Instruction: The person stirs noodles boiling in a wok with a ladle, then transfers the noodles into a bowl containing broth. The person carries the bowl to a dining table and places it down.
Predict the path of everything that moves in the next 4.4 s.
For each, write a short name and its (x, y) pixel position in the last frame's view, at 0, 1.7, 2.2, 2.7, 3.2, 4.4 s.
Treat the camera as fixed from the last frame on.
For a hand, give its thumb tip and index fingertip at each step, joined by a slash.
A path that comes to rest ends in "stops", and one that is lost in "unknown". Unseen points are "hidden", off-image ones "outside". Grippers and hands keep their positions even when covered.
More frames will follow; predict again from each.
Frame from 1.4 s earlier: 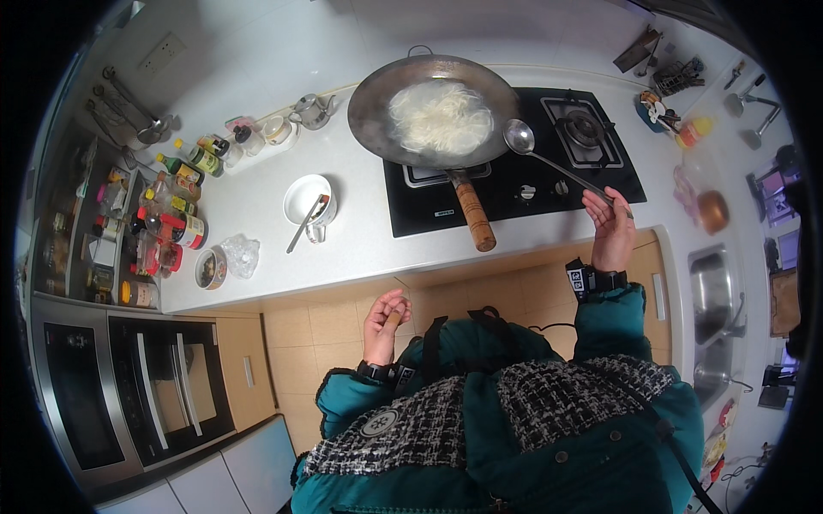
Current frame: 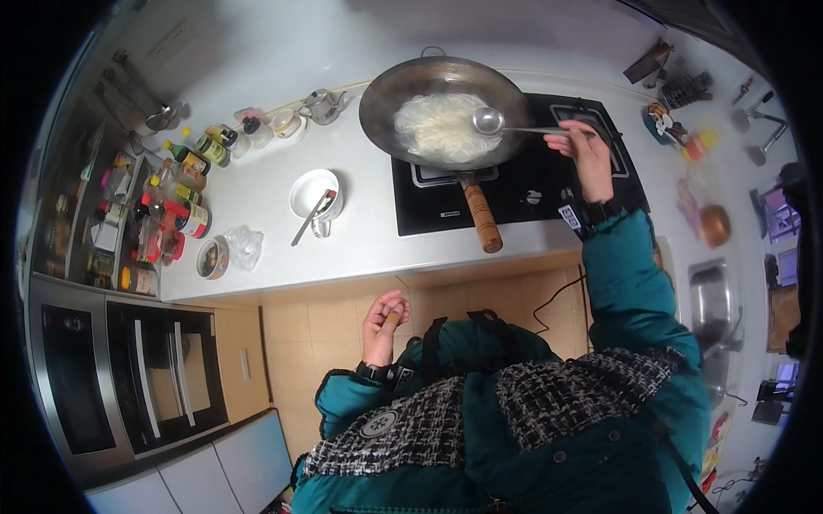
long-handled metal ladle: (517, 128) (455, 120) (483, 124) (607, 169) (723, 311) (622, 186)
right hand: (574, 127)/(561, 126) (491, 91)/(481, 97) (545, 98)/(530, 104) (677, 185)/(659, 181) (747, 344)/(744, 327) (678, 226)/(665, 217)

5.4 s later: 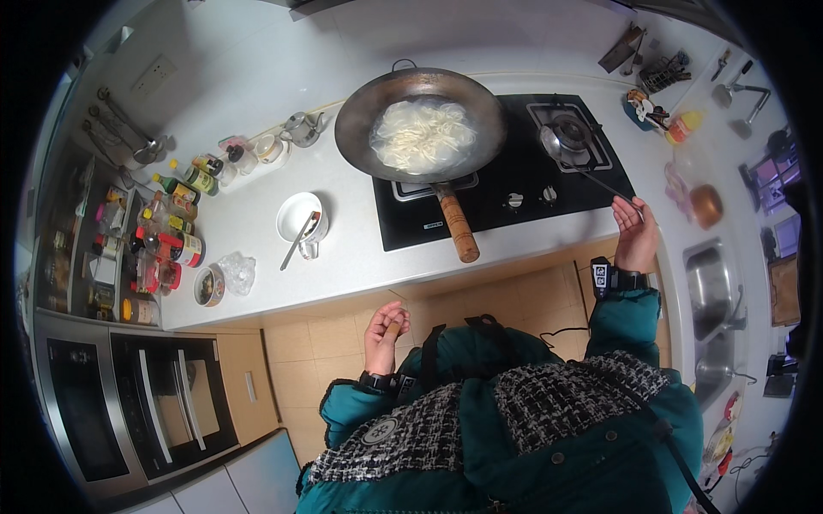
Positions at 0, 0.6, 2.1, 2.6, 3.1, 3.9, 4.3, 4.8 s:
long-handled metal ladle: hidden (574, 172) (565, 171) (563, 170) (561, 171) (558, 171) stops

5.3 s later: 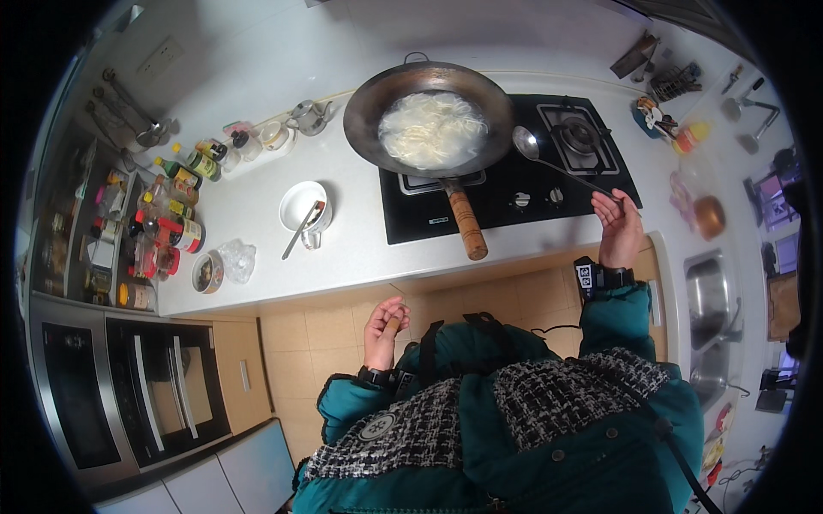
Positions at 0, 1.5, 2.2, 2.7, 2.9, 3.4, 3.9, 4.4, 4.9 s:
long-handled metal ladle: (557, 168) (488, 101) (473, 109) (466, 118) (463, 124) (451, 139) (497, 140) (638, 198) (693, 255)
right hand: (630, 198)/(613, 190) (509, 84)/(502, 86) (499, 91)/(491, 94) (495, 99)/(486, 104) (493, 103)/(483, 107) (497, 109)/(486, 114) (570, 124)/(553, 127) (699, 229)/(686, 225) (721, 298)/(710, 283)

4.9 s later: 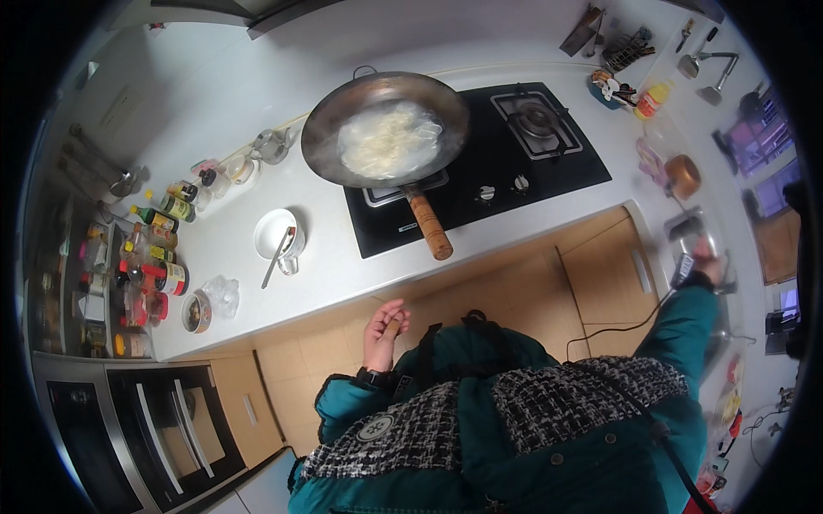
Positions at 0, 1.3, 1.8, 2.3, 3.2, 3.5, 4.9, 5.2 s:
long-handled metal ladle: (685, 216) (573, 151) (567, 150) (560, 149) (554, 152) (552, 152) (544, 151) (538, 150)
right hand: (720, 256)/(707, 242) (650, 179)/(630, 173) unknown

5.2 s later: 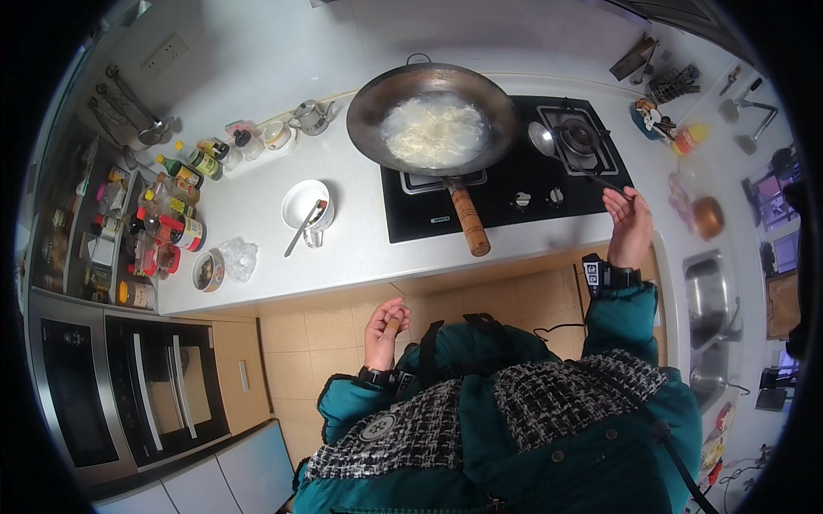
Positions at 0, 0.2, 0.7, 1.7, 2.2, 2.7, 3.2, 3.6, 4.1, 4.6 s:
long-handled metal ladle: (572, 166) (558, 148) (463, 131) (466, 108) (484, 100) (456, 109) (437, 122) (422, 120) (430, 122) (472, 106)
right hand: (641, 197)/(626, 188) (625, 170)/(608, 163) (502, 124)/(489, 125) (481, 102)/(476, 99) (497, 86)/(493, 83) (465, 95)/(465, 95) (462, 88)/(454, 98) (450, 96)/(441, 100) (449, 111)/(443, 111) (488, 101)/(484, 97)

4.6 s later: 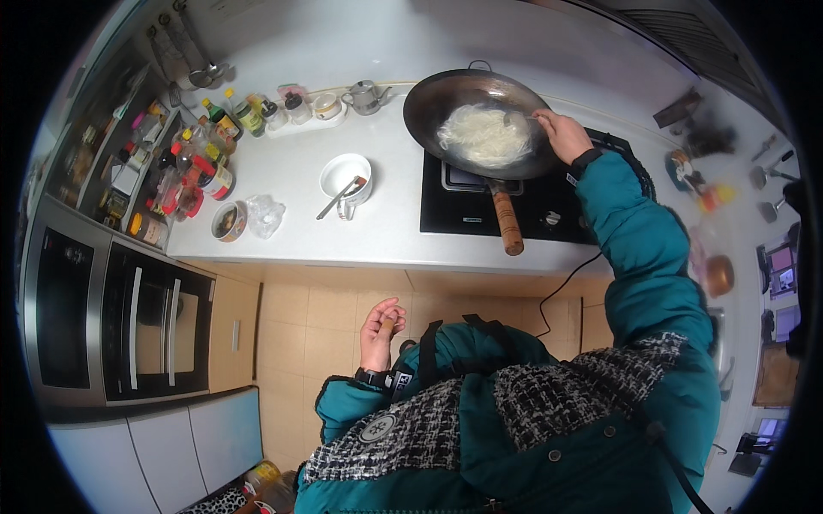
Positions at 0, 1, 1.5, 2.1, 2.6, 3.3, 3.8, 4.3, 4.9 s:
long-handled metal ladle: (526, 120) (575, 152) (567, 175) (569, 180) stops
right hand: (541, 118)/(538, 114) (613, 182)/(603, 170) (616, 208)/(606, 196) (620, 214)/(609, 203) stops

